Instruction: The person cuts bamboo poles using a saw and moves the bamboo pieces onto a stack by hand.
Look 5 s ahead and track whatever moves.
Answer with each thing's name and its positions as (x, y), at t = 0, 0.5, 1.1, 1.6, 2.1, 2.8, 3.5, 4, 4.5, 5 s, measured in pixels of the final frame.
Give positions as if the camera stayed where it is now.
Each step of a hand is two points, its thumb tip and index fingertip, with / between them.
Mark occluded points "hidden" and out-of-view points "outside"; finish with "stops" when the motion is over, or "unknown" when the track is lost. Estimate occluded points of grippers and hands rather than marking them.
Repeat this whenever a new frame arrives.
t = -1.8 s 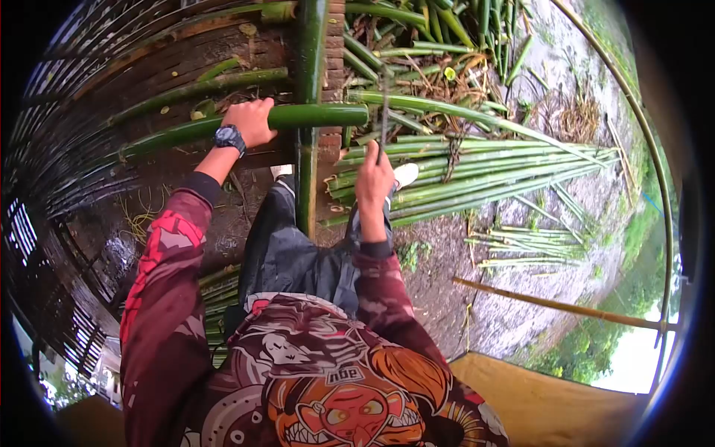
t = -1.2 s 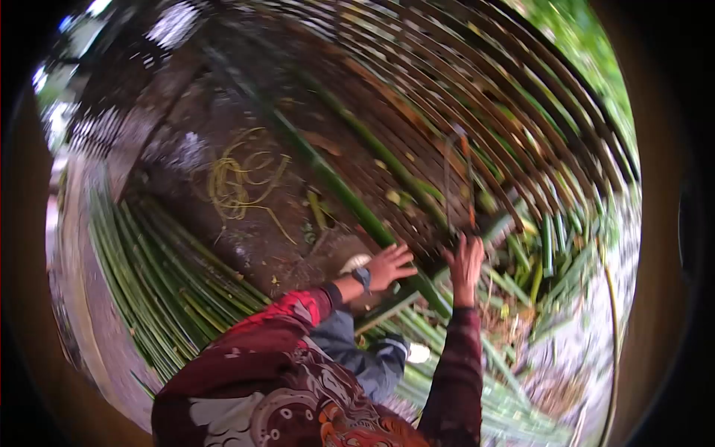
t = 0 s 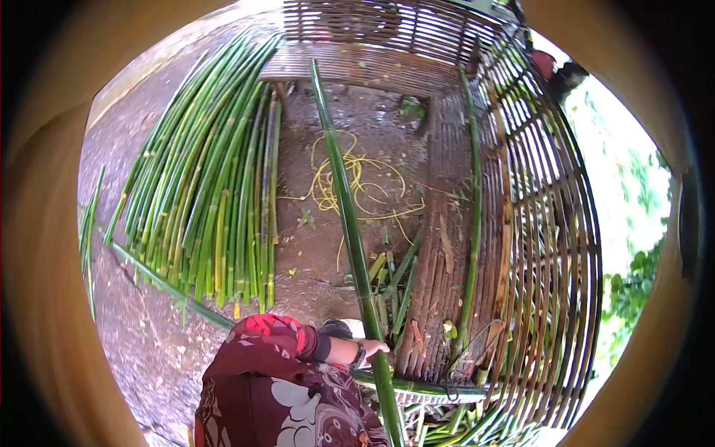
green bamboo pole: (352, 235) (246, 130) (192, 130) hidden hidden hidden hidden hidden hidden hidden
green bamboo pole: outside outside outside outside outside outside (470, 270) (448, 276) (456, 267) (442, 290)
left hand: (388, 349)/(385, 350) (293, 193)/(292, 197) (200, 186)/(191, 189) (392, 353)/(403, 350) (315, 289)/(314, 282) (371, 436)/(390, 430) (471, 287)/(472, 276) (467, 252)/(459, 243) (474, 231)/(459, 212) (433, 338)/(443, 344)
right hand: (384, 435)/(399, 433) (321, 301)/(345, 273) (409, 399)/(412, 396) (362, 402)/(357, 401) (391, 402)/(385, 400) (421, 431)/(420, 421) (371, 425)/(389, 422) outside (414, 411)/(429, 414) (415, 406)/(431, 406)

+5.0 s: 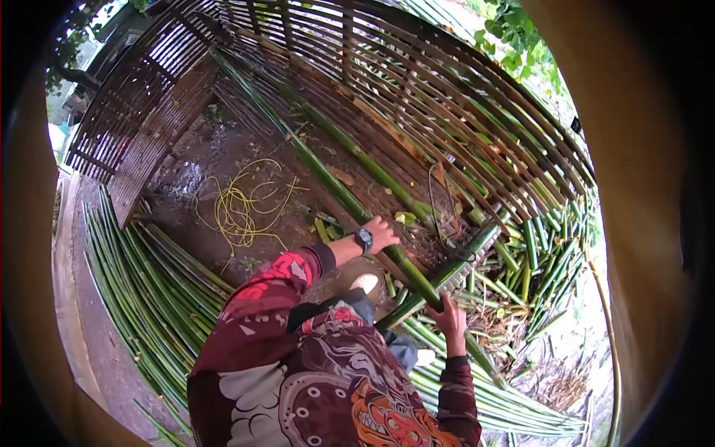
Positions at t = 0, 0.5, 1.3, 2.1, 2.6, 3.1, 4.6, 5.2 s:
bow saw: (444, 210) (444, 210) (456, 209) (455, 280) (464, 275) (466, 322) stops
green bamboo pole: (352, 207) (391, 214) (382, 191) (426, 217) (426, 221) (435, 267) (441, 266) (430, 260)
left hand: (381, 247)/(394, 242) (401, 251)/(417, 243) (421, 243)/(423, 236) (422, 228)/(429, 227) (420, 232)/(430, 230) (429, 281)/(433, 276) stops
right hand: (427, 308)/(442, 293) (424, 275)/(437, 262) (458, 265)/(467, 256) (434, 310)/(443, 307) (448, 304)/(454, 301) (447, 348)/(453, 346) (459, 339)/(462, 337) (445, 349)/(446, 345)

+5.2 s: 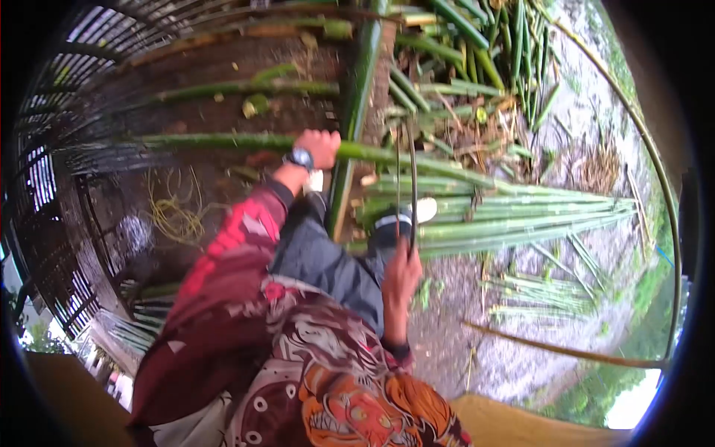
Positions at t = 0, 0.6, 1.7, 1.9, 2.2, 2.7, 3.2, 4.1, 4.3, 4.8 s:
bow saw: (408, 181) (406, 164) (408, 197) (409, 184) (407, 177) (410, 135) (412, 173) (408, 174) (407, 175) (412, 134)
right hand: (398, 242)/(399, 231) (406, 209)/(401, 215) (409, 250)/(402, 253) (408, 225)/(403, 225) (406, 220)/(401, 218) (401, 180)/(397, 184) (409, 213)/(404, 214) (401, 227)/(396, 231) (399, 221)/(397, 223) (401, 186)/(395, 193)

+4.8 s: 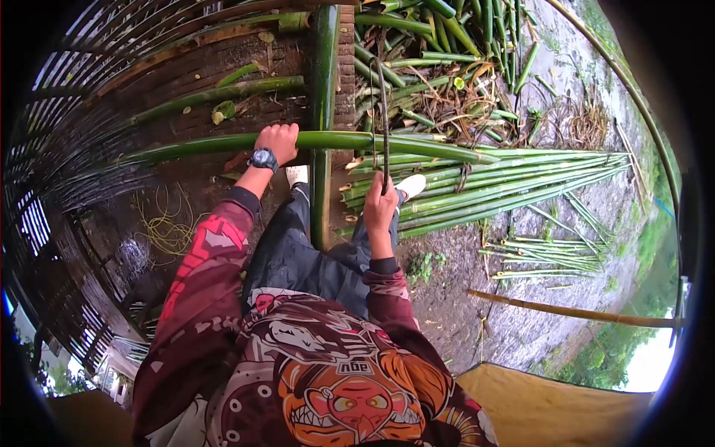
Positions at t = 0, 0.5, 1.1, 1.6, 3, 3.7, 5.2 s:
bow saw: (382, 117) (380, 135) (386, 152) (389, 160) (380, 119) (381, 123) (399, 186)
right hand: (377, 173)/(374, 180) (384, 177)/(381, 186) (386, 206)/(382, 207) (390, 215)/(382, 224) (382, 189)/(381, 180) (372, 187)/(382, 188) (407, 242)/(402, 260)

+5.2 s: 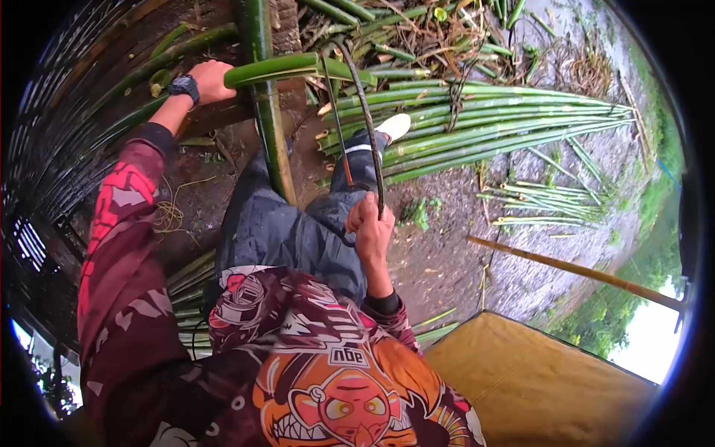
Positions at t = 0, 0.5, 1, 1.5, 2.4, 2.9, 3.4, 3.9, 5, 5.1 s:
bow saw: (355, 123) (337, 85) (348, 69) (179, 32) stops
green bamboo pole: (168, 101) (169, 93) (170, 111) (105, 201) (94, 226) (153, 319) (180, 350) hidden hidden hidden
short bamboo offcut: hidden hidden (332, 99) hidden hidden hidden hidden hidden (359, 78) (354, 73)
left hand: (231, 90)/(226, 80) (228, 87)/(225, 78) (236, 98)/(234, 83) (205, 163)/(182, 143) (138, 184)/(143, 176) (150, 302)/(151, 294) (192, 316)/(199, 315) (199, 361)/(202, 363) (316, 144)/(313, 137) (316, 143)/(312, 138)
right hand: (370, 194)/(366, 217) (349, 135)/(342, 157) (357, 164)/(365, 173) (209, 95)/(197, 70) (285, 161)/(280, 133) (201, 236)/(190, 206) (152, 275)/(146, 262) (345, 103)/(344, 95) (371, 110)/(376, 108) (364, 99)/(375, 92)

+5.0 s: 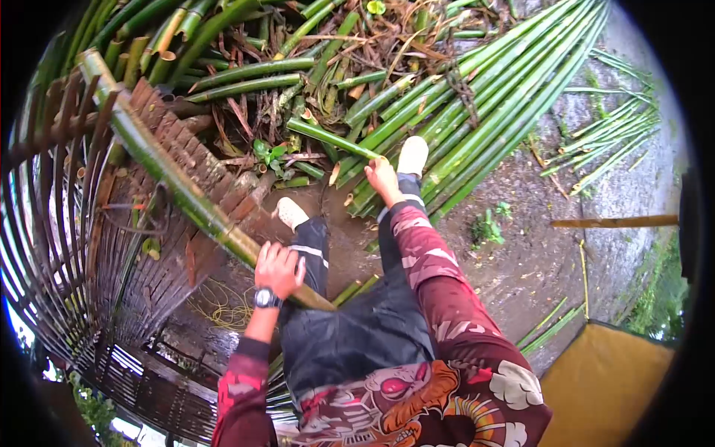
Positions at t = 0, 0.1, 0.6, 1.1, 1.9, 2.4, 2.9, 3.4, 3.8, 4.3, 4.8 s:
short bamboo offcut: (333, 140) (327, 135) (373, 97) (340, 50) hidden hidden hidden hidden hidden hidden hidden
green bamboo pole: (447, 87) (447, 87) (447, 87) (447, 87) (415, 109) (439, 79) (120, 413) outside (177, 368) (170, 411) (145, 372)
left hand: (300, 259)/(293, 254) (301, 257)/(294, 255) (301, 260)/(295, 255) (300, 258)/(295, 254) (298, 257)/(293, 255) (294, 265)/(288, 268) (245, 366)/(211, 297) (167, 431)/(166, 422) (188, 437)/(175, 421) (159, 403)/(163, 397) (146, 339)/(158, 343)
right hand: (365, 167)/(371, 161) (354, 156)/(362, 142) (354, 111)/(372, 114) (350, 58)/(362, 51) (369, 129)/(386, 140) (385, 118)/(391, 122) (141, 378)/(147, 367) (402, 279)/(315, 218) (279, 336)/(248, 307) (316, 273)/(278, 235) (259, 294)/(236, 267)

